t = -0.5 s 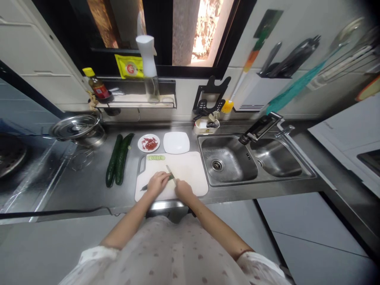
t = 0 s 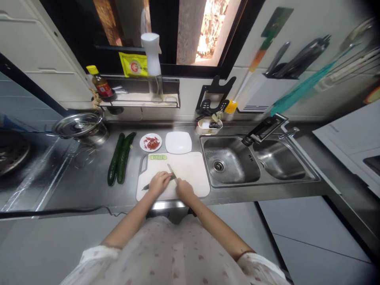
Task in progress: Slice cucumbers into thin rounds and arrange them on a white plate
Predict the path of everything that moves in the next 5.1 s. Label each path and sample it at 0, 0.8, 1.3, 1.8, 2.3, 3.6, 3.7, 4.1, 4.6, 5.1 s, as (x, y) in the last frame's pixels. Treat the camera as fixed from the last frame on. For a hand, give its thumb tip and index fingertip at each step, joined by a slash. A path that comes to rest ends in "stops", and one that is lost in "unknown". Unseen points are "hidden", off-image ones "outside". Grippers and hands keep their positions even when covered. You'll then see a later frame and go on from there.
kitchen knife with black handle: (175, 177) (178, 184) (174, 175) (173, 174) (179, 185) (186, 179) (186, 179) (187, 179) (186, 181) (189, 180)
thin cucumber slice: hidden hidden hidden hidden hidden hidden (181, 175) (179, 174) (171, 164) (167, 158)
left hand: (170, 177)/(172, 175) (169, 177)/(172, 175) (170, 177)/(172, 175) (169, 177)/(172, 175) (169, 177)/(172, 175) (164, 172)/(166, 169) (160, 168)/(162, 165) (178, 175)/(178, 173) (172, 164)/(168, 166) (166, 157)/(164, 159)
right hand: (180, 185)/(178, 183) (183, 191)/(181, 189) (179, 183)/(176, 180) (178, 182)/(176, 179) (183, 193)/(182, 190) (192, 185)/(187, 178) (193, 184)/(187, 176) (189, 182)/(183, 175) (194, 186)/(187, 177) (197, 185)/(190, 178)

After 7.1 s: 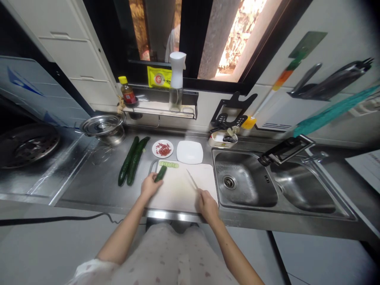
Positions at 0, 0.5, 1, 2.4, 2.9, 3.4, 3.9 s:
kitchen knife with black handle: (195, 185) (195, 185) (195, 184) (199, 186) (197, 188) (191, 194) (187, 194)
partly cut cucumber: (159, 177) (152, 168) (152, 169) (152, 172) stops
thin cucumber slice: (177, 165) (177, 165) (177, 165) (177, 165) (174, 181) stops
left hand: (161, 180)/(158, 175) (156, 171)/(150, 167) (156, 171)/(150, 166) (175, 166)/(177, 164) (175, 178)/(176, 179) (170, 178)/(172, 176) (169, 179)/(170, 177)
right hand: (201, 195)/(197, 190) (200, 195)/(197, 189) (202, 195)/(197, 190) (204, 196)/(200, 192) (203, 198)/(199, 192) (197, 202)/(194, 201) (196, 203)/(192, 201)

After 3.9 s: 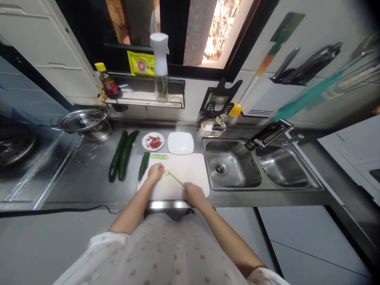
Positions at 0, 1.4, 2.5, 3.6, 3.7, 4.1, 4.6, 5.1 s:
kitchen knife with black handle: (180, 183) (179, 180) (179, 180) (181, 180) (181, 181) (189, 180) stops
thin cucumber slice: (167, 173) (167, 173) (167, 173) (167, 173) (167, 173) (168, 172) (167, 172) (160, 165)
left hand: (162, 170)/(163, 169) (162, 170)/(163, 169) (163, 170)/(163, 168) (162, 170)/(163, 168) (164, 170)/(164, 168) (167, 172)/(166, 171) (166, 173)/(165, 170) (158, 164)/(159, 165)
right hand: (189, 190)/(185, 189) (187, 185)/(184, 185) (187, 185)/(184, 185) (190, 186)/(187, 186) (191, 187)/(188, 187) stops

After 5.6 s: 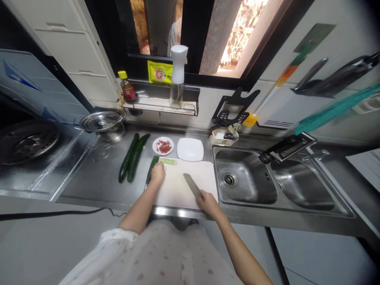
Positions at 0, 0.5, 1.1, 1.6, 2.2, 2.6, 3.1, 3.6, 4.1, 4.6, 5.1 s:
kitchen knife with black handle: (194, 187) (194, 187) (195, 187) (196, 187) (194, 188) (192, 189) (192, 192) (190, 192) stops
thin cucumber slice: (175, 162) (175, 162) (175, 162) (175, 162) (179, 176) (178, 180) stops
left hand: (160, 167)/(163, 167) (163, 167)/(163, 167) (174, 164)/(175, 162) (173, 162)/(175, 161) (178, 175)/(176, 175) (176, 180)/(176, 179) (172, 179)/(173, 176) stops

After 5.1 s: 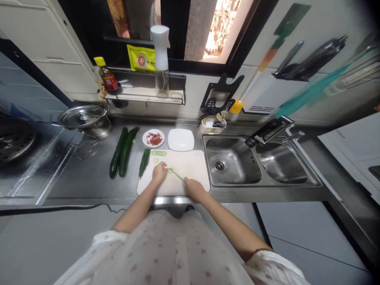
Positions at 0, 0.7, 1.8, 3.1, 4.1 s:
kitchen knife with black handle: (181, 179) (181, 179) (181, 179) (186, 181) (188, 175)
right hand: (188, 185)/(186, 183) (189, 185)/(186, 184) (189, 186)/(186, 184) (197, 189)/(193, 187) (192, 182)/(191, 181)

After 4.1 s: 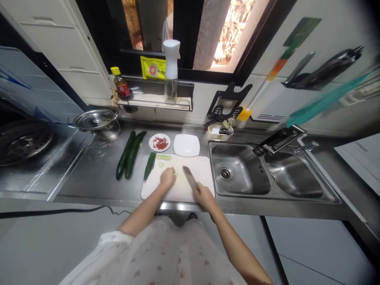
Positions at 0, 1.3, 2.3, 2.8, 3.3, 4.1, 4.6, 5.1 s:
thin cucumber slice: (176, 175) (176, 175) (161, 165) (163, 164) hidden hidden hidden hidden
thin cucumber slice: (170, 158) (170, 158) (170, 158) (170, 158) (170, 157) (177, 171) (175, 174) (175, 173)
left hand: (173, 175)/(174, 173) (173, 173)/(174, 174) (158, 166)/(160, 167) (163, 167)/(164, 163) (169, 159)/(170, 157) (174, 170)/(173, 169) (171, 172)/(172, 169) (171, 172)/(171, 170)

